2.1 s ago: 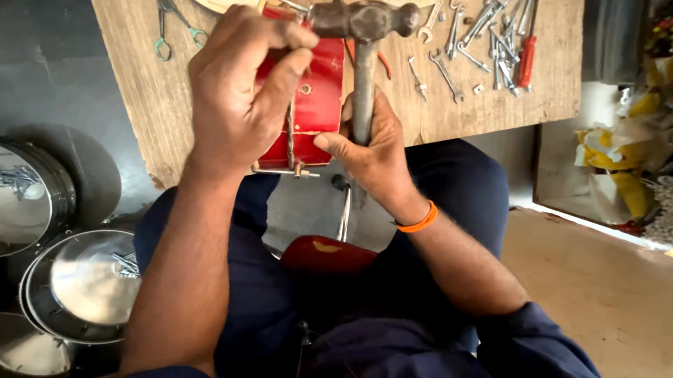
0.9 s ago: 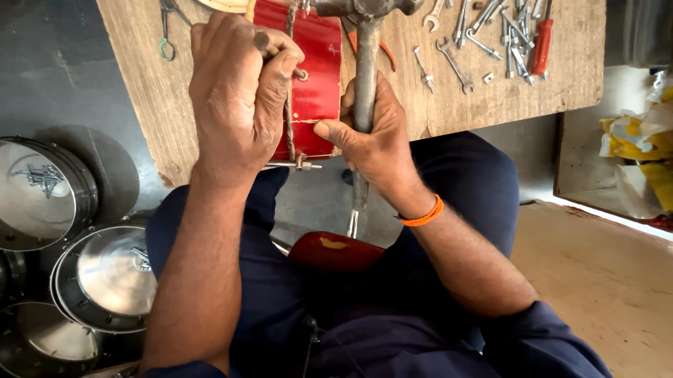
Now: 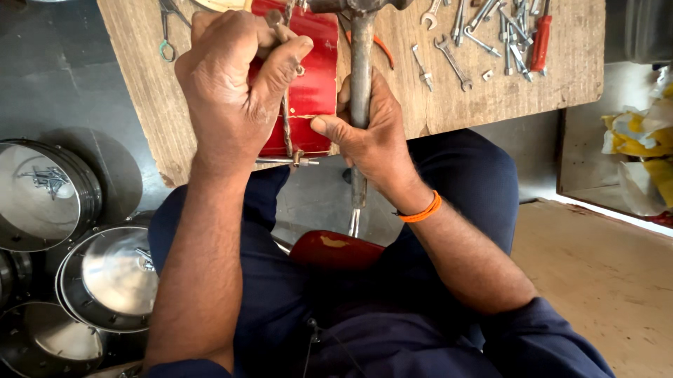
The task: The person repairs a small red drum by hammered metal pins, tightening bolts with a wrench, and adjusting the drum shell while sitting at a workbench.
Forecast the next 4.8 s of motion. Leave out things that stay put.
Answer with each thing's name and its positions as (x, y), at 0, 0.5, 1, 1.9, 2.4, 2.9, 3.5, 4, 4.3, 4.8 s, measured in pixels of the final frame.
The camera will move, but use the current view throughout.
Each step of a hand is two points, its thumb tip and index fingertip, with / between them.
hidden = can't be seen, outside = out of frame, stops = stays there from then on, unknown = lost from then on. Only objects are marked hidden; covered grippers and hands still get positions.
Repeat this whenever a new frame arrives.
small red drum shell: (294, 80) (294, 80) (294, 80) (286, 107) (286, 107) (286, 107) (286, 107) (286, 107) (286, 107) (299, 164)
ball-peen hammer: (361, 68) (359, 68) (361, 68) (496, 44) (441, 67) (466, 65) (385, 85) (357, 92) (364, 98) (371, 100)
metal punch rod: (286, 40) (280, 35) (285, 35) (292, 53) (287, 65) (286, 66) (273, 68) (247, 47) (256, 70) (227, 177)
left hand: (314, 41)/(284, 56) (301, 38)/(282, 56) (313, 35)/(283, 55) (307, 63)/(294, 68) (302, 72)/(289, 76) (296, 77)/(281, 84) (288, 79)/(272, 89) (253, 59)/(253, 54) (269, 55)/(264, 55) (247, 180)/(239, 179)
right hand: (317, 122)/(340, 87) (316, 122)/(341, 94) (314, 118)/(341, 91) (500, 98)/(469, 87) (436, 127)/(454, 117) (455, 126)/(453, 114) (513, 101)/(511, 68) (363, 121)/(372, 90) (358, 118)/(362, 81) (319, 127)/(335, 151)

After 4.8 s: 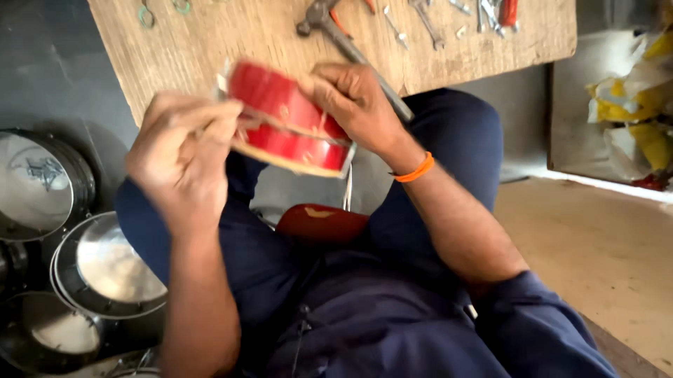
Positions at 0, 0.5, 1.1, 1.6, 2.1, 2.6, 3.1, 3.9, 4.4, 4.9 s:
small red drum shell: (288, 118) (311, 150) (252, 164) (223, 172) (188, 170) (204, 170) (220, 139) (217, 156) (209, 160) (214, 172)
metal punch rod: (216, 116) (174, 150) (135, 162) (152, 192) (93, 140) (135, 129) (159, 136) (163, 158) (162, 164) (142, 158)
left hand: (235, 118)/(228, 120) (185, 148)/(186, 170) (137, 157)/(149, 169) (162, 182)/(156, 169) (93, 133)/(106, 128) (138, 125)/(147, 134) (165, 133)/(158, 125) (176, 153)/(168, 152) (172, 158)/(165, 160) (133, 157)/(138, 169)
right hand: (306, 78)/(323, 105) (344, 99)/(374, 115) (282, 115)/(308, 141) (244, 122)/(267, 149) (204, 182)/(190, 162) (206, 161)/(196, 164) (236, 98)/(244, 133) (221, 145)/(212, 88) (259, 204)/(243, 119) (270, 208)/(245, 130)

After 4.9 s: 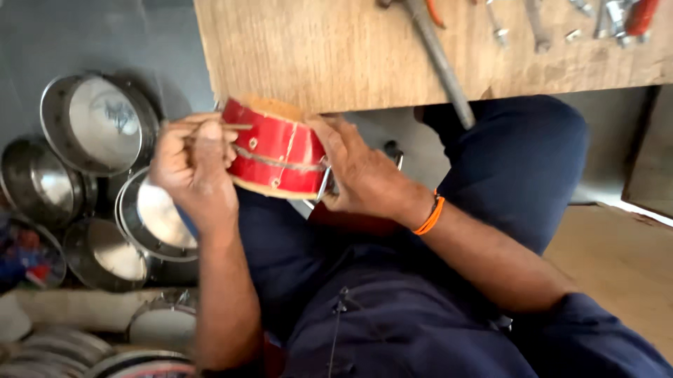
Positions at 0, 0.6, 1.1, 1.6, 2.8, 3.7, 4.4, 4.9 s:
small red drum shell: (277, 148) (281, 139) (283, 138) (283, 138) (294, 127) (294, 124) (290, 123) (298, 126)
ball-peen hammer: (437, 55) (437, 55) (437, 55) (437, 55) (437, 55) (437, 55) (437, 55) (422, 33)
metal punch rod: (216, 127) (220, 128) (221, 122) (232, 118) (241, 85) (230, 83) (246, 75) (254, 87)
left hand: (208, 126)/(210, 136) (223, 122)/(228, 124) (227, 115)/(230, 127) (245, 112)/(232, 124) (249, 81)/(241, 94) (231, 79)/(240, 82) (255, 76)/(250, 83) (265, 84)/(260, 88)
right hand: (323, 191)/(313, 111) (330, 188)/(320, 105) (330, 189)/(321, 102) (329, 188)/(321, 102) (318, 205)/(328, 93) (317, 204)/(331, 95) (384, 140)/(401, 59) (417, 64)/(439, 17)

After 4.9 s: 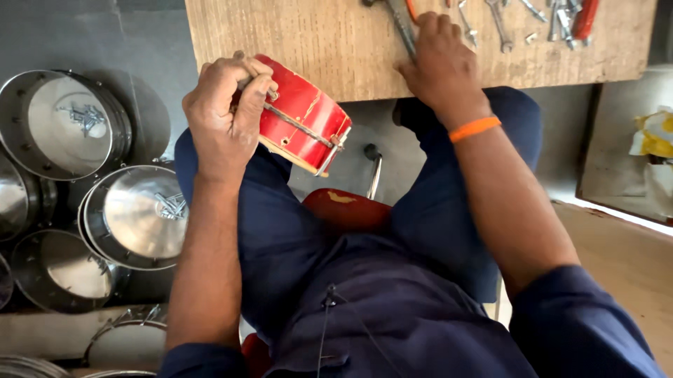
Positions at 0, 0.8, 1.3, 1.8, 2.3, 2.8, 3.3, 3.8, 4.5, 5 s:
small red drum shell: (298, 116) (299, 138) (298, 137) (300, 138) (301, 132) (281, 132) (262, 131) (281, 79) (292, 76) (292, 76)
ball-peen hammer: (408, 37) (417, 55) (396, 61) (373, 67) (374, 110) (348, 128) (277, 139) (362, 83) (364, 53) (335, 68)
metal punch rod: (256, 75) (277, 78) (277, 71) (281, 80) (272, 78) (251, 96) (184, 102) (229, 8) outside outside
left hand: (267, 72)/(262, 76) (287, 90)/(280, 85) (281, 89)/(268, 89) (288, 93)/(276, 93) (287, 91)/(273, 91) (258, 93)/(258, 100) (184, 98)/(187, 115) (216, 19)/(227, 31) outside outside
right hand: (403, 66)/(424, 23) (456, 57)/(443, 63) (403, 101)/(416, 84) (390, 94)/(400, 68) (359, 126)/(370, 119) (320, 149)/(334, 141) (272, 164)/(275, 133) (307, 108)/(321, 102) (363, 78)/(364, 32) (330, 148)/(344, 116)

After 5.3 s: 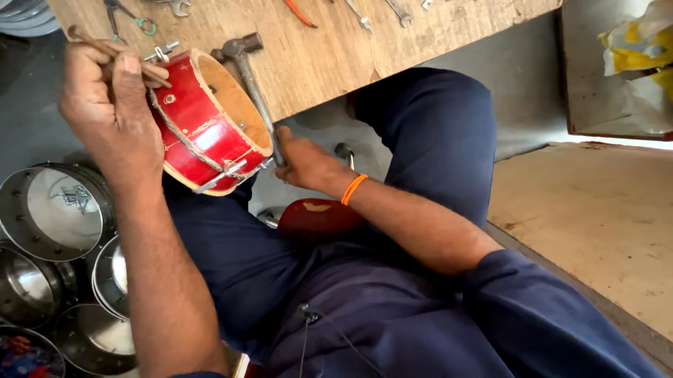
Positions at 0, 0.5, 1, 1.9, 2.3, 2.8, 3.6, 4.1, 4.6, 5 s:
small red drum shell: (208, 122) (208, 122) (208, 122) (210, 101) (226, 108) stops
ball-peen hammer: (257, 99) (258, 98) (261, 103) (263, 100) (263, 100) (263, 100) (302, 167) (330, 128) (278, 77) (299, 35)
metal punch rod: (120, 58) (141, 55) (144, 43) (130, 33) (134, 32) (161, 26) outside outside outside outside
left hand: (126, 51)/(132, 62) (149, 47)/(150, 69) (150, 43)/(149, 49) (135, 23)/(142, 40) (138, 29)/(143, 42) (167, 22)/(158, 37) outside outside (194, 11)/outside (170, 7)/(169, 21)
right hand: (278, 172)/(285, 139) (274, 169)/(280, 138) (273, 167)/(284, 132) (238, 156)/(233, 121) (283, 95)/(276, 78) (299, 109)/(297, 95) (314, 140)/(315, 126) (336, 104)/(342, 75) (321, 89)/(319, 60) (305, 93)/(301, 70)

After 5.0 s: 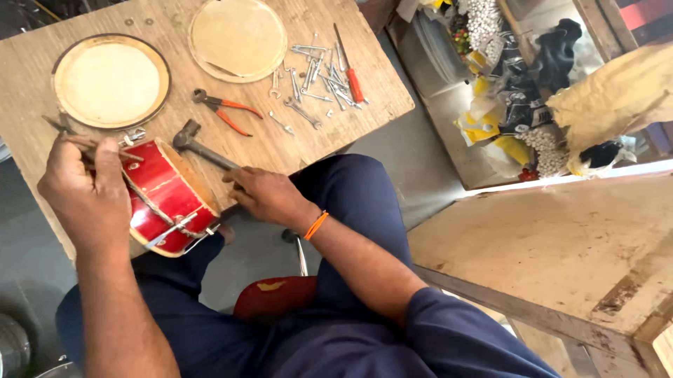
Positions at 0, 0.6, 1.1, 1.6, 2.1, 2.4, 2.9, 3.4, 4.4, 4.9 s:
small red drum shell: (168, 197) (154, 209) (111, 213) (12, 233) (12, 249) (5, 233) outside (7, 223) outside outside
ball-peen hammer: (219, 160) (195, 181) stops
metal punch rod: (93, 141) (111, 159) outside outside outside outside outside outside outside outside
left hand: (107, 145)/(105, 155) (120, 153)/(124, 157) outside outside outside outside outside outside outside outside
right hand: (232, 195)/(227, 177) (199, 235)/(170, 199) (173, 248)/(159, 217) (55, 269)/(35, 239) (60, 258)/(32, 231) (42, 247)/(21, 215) (44, 253)/(31, 230) (46, 257)/(33, 229) (51, 240)/(41, 222) (60, 239)/(41, 219)

